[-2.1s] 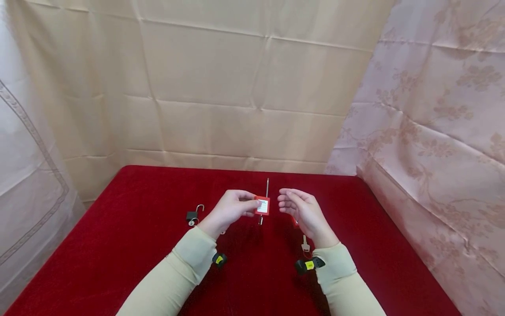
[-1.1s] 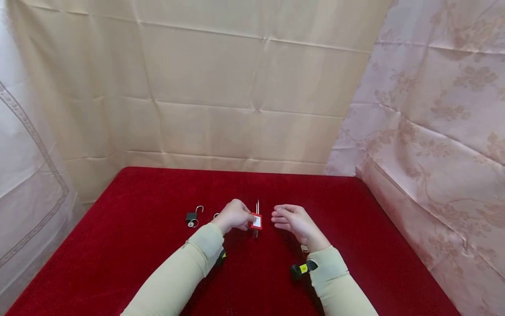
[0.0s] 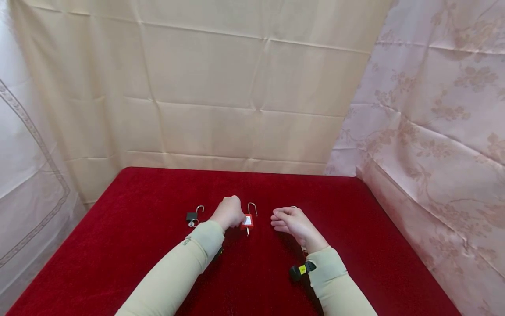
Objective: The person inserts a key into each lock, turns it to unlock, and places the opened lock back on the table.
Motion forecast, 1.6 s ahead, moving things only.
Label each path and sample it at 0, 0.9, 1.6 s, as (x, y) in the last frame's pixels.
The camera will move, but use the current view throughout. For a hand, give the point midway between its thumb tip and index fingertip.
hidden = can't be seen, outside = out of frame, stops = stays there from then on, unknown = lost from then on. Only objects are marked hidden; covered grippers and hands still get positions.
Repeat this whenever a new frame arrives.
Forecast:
left hand: (242, 220) (252, 190) (246, 185)
right hand: (275, 213) (292, 201) (313, 199)

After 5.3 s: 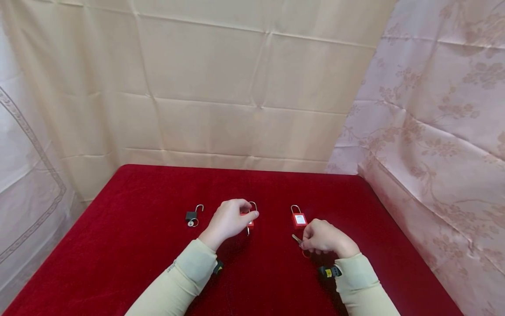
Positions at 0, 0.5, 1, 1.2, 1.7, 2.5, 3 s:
silver key with red ring: (300, 241) (301, 224) (304, 205) (307, 200) (308, 198) (322, 194) (335, 193)
left hand: (255, 210) (254, 207) (250, 199) (249, 196) (250, 196) (271, 202) (284, 201)
right hand: (305, 246) (303, 229) (306, 212) (308, 206) (311, 204) (322, 200) (334, 198)

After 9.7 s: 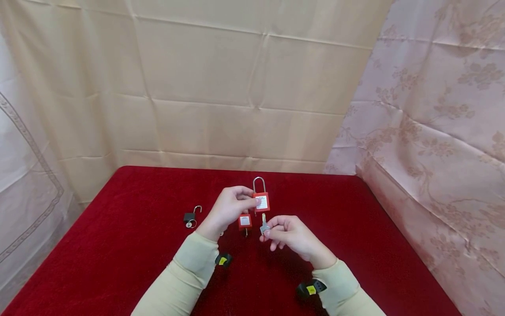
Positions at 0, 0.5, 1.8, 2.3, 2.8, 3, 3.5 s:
silver key with red ring: (264, 226) (265, 225) (267, 221) (269, 218) (268, 214) stops
right hand: (266, 233) (267, 231) (268, 225) (269, 219) stops

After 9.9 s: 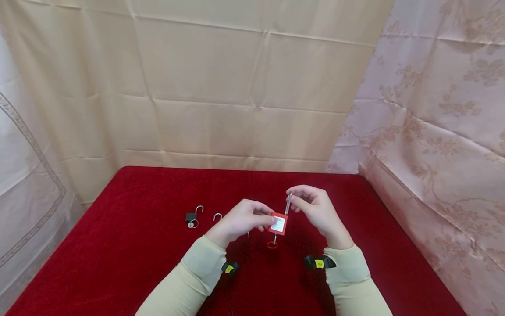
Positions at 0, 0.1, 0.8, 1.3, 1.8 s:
red padlock with white label: (278, 224) (278, 223) (275, 217) (275, 214) (279, 214)
silver key with red ring: (275, 240) (275, 239) (273, 232) (275, 229) (279, 227)
left hand: (277, 219) (277, 218) (273, 212) (273, 209) (278, 210)

